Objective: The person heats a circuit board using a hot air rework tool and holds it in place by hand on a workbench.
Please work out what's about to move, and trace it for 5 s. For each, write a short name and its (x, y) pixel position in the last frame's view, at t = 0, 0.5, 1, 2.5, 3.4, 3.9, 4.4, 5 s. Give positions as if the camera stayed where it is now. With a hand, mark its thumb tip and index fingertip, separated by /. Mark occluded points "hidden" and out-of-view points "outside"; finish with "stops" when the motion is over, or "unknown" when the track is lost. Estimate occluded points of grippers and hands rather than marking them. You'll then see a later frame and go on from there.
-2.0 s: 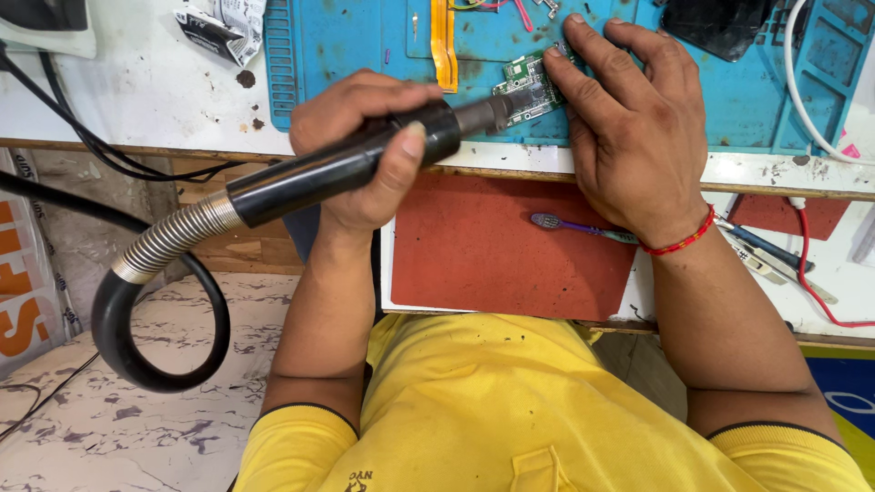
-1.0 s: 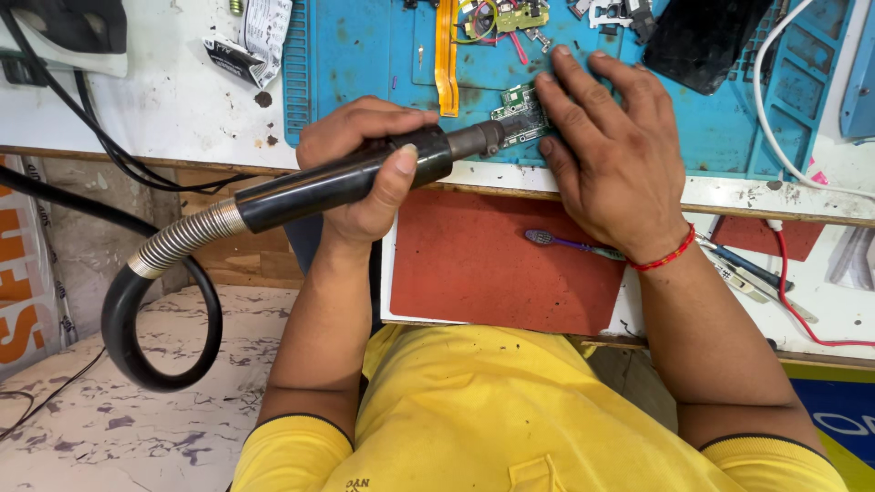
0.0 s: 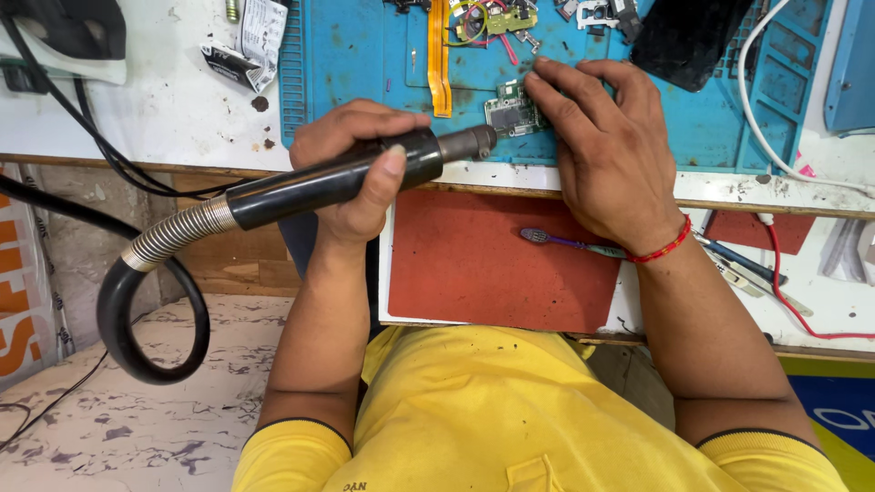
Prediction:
black hot air rework handpiece: (321, 186) (333, 187) (328, 188) (322, 186) (328, 183) (318, 173) (334, 175) (341, 177)
left hand: (403, 153)/(407, 126) (415, 159)/(415, 130) (405, 147)/(406, 125) (395, 151)/(398, 122) (414, 146)/(415, 117) (405, 140)/(407, 115) (410, 133)/(413, 111) (420, 137)/(419, 115)
right hand: (568, 129)/(537, 85) (564, 135)/(548, 77) (542, 136)/(552, 72) (555, 133)/(552, 72) stops

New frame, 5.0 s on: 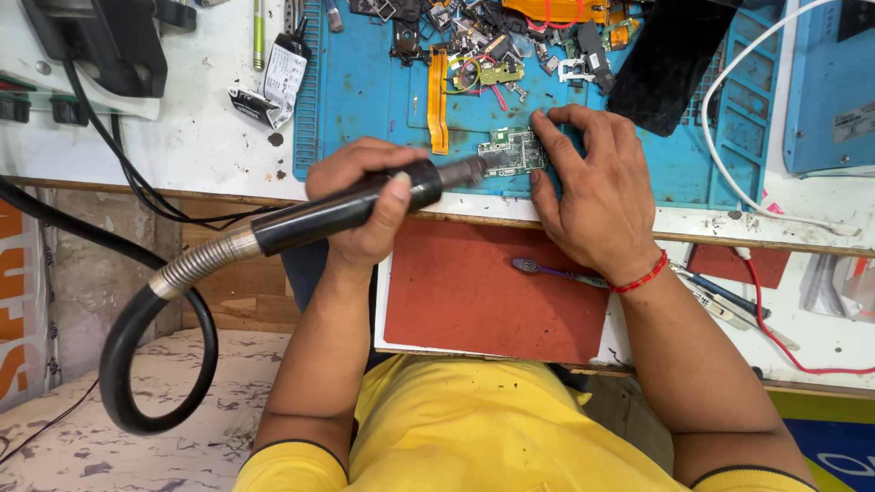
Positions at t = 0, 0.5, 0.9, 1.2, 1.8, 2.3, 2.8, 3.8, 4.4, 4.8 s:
black hot air rework handpiece: (335, 215) (332, 214) (334, 215) (334, 213) (330, 222) (321, 188) (335, 195) (355, 206) stops
left hand: (410, 178)/(410, 158) (406, 175)/(405, 152) (408, 178)/(407, 156) (406, 180)/(407, 153) (415, 189)/(418, 158) (405, 170)/(408, 148) (422, 173)/(415, 153) (441, 181)/(429, 159) (439, 177)/(424, 157) (435, 185)/(424, 163)

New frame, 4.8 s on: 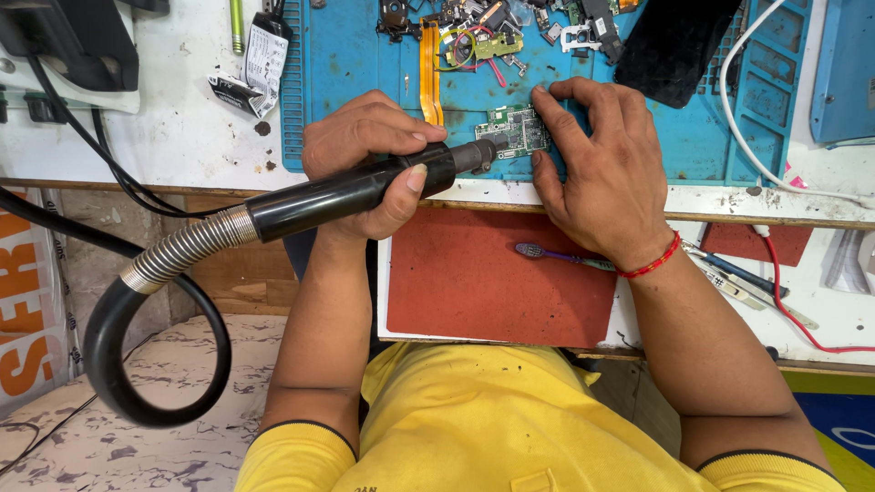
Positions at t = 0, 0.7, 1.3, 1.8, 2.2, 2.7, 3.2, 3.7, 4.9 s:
black hot air rework handpiece: (339, 197) (329, 193) (333, 195) (334, 195) (326, 193) (330, 194) (336, 188) (344, 190) (321, 186)
left hand: (427, 168)/(416, 146) (420, 164)/(411, 144) (420, 168)/(411, 145) (421, 166)/(412, 145) (413, 163)/(408, 144) (416, 161)/(409, 144) (419, 159)/(413, 136) (428, 163)/(418, 143) (399, 148)/(397, 135)

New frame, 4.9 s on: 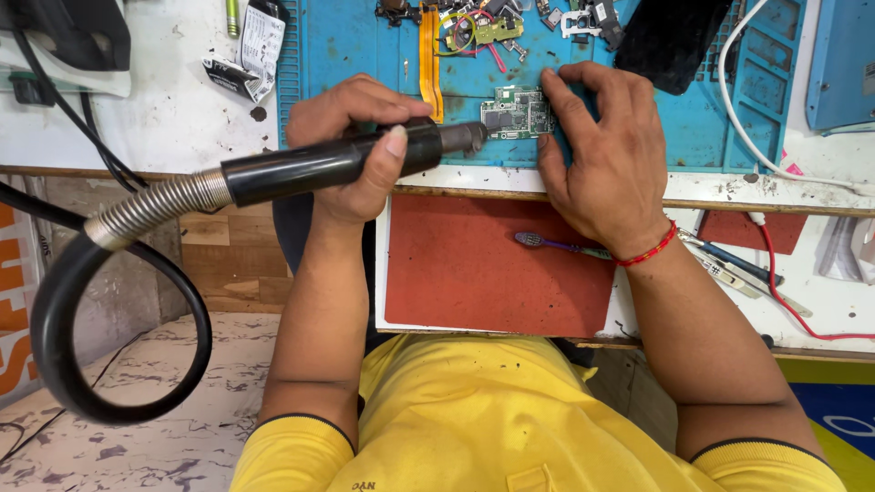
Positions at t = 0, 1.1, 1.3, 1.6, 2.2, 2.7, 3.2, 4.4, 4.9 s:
black hot air rework handpiece: (317, 165) (304, 154) (309, 149) (325, 162) (339, 163) (339, 174) (328, 166) (330, 164) (336, 167)
left hand: (398, 126)/(395, 115) (391, 122)/(389, 109) (400, 119)/(395, 110) (411, 127)/(404, 116) (430, 132)/(419, 113) (432, 149)/(421, 128) (417, 135)/(409, 116) (422, 138)/(413, 122) (428, 142)/(417, 121)
right hand: (547, 137)/(551, 82) (553, 140)/(538, 86) (554, 140)/(534, 89) (554, 140)/(531, 96) stops

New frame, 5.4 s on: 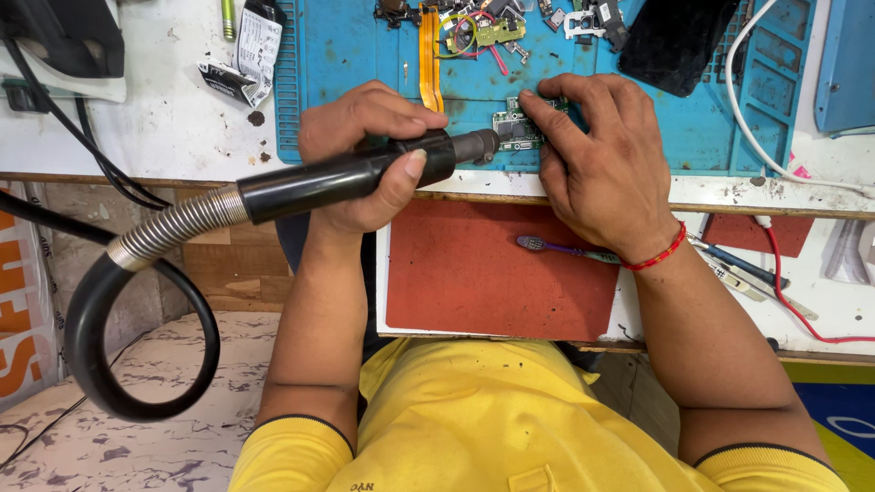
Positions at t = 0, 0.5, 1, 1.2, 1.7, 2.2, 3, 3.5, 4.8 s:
black hot air rework handpiece: (334, 180) (330, 176) (335, 174) (341, 180) (333, 172) (335, 171) (317, 172) (328, 169) (331, 175)
left hand: (421, 148)/(413, 129) (418, 144)/(411, 121) (425, 149)/(415, 125) (433, 151)/(421, 126) (427, 149)/(416, 125) (430, 150)/(419, 125) (404, 142)/(399, 124) (417, 144)/(411, 126) (415, 144)/(407, 122)
right hand: (552, 147)/(528, 102) (552, 148)/(531, 102) (551, 147)/(531, 104) (553, 146)/(533, 102) (553, 146)/(533, 102) (552, 148)/(531, 102) (566, 144)/(548, 88) (566, 148)/(537, 102) (562, 141)/(542, 94)

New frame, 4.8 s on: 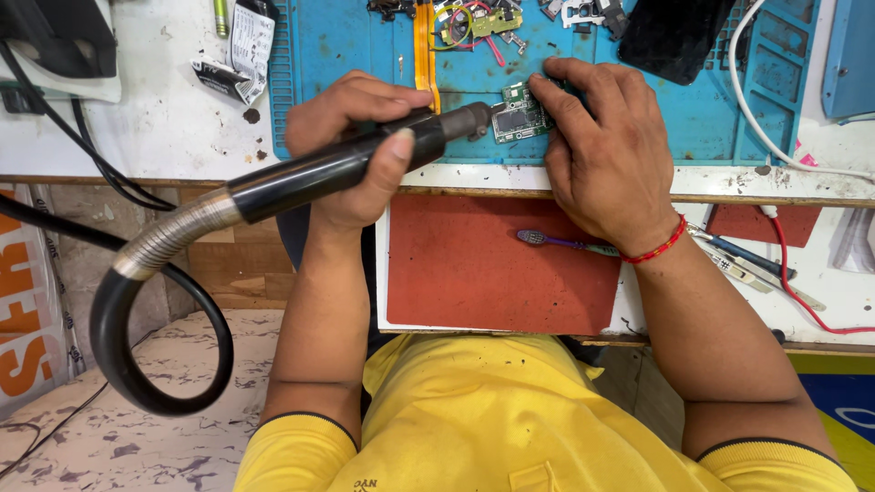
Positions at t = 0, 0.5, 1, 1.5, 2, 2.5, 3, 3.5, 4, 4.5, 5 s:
black hot air rework handpiece: (325, 171) (321, 175) (344, 182) (321, 182) (335, 191) (334, 188) (333, 174) (331, 178) (341, 180) (363, 190) (367, 190)
left hand: (409, 139)/(401, 117) (404, 137)/(396, 120) (437, 155)/(421, 130) (408, 147)/(398, 127) (425, 158)/(414, 135) (418, 153)/(409, 133) (416, 142)/(408, 120) (417, 148)/(406, 125) (430, 148)/(415, 122) (453, 173)/(437, 139) (456, 173)/(439, 140)
right hand: (560, 133)/(539, 86) (559, 134)/(540, 88) (559, 134)/(538, 89) (558, 135)/(537, 90) (559, 136)/(538, 91) (560, 136)/(540, 90) (562, 136)/(542, 81) (567, 126)/(551, 66) (565, 126)/(550, 69) stops

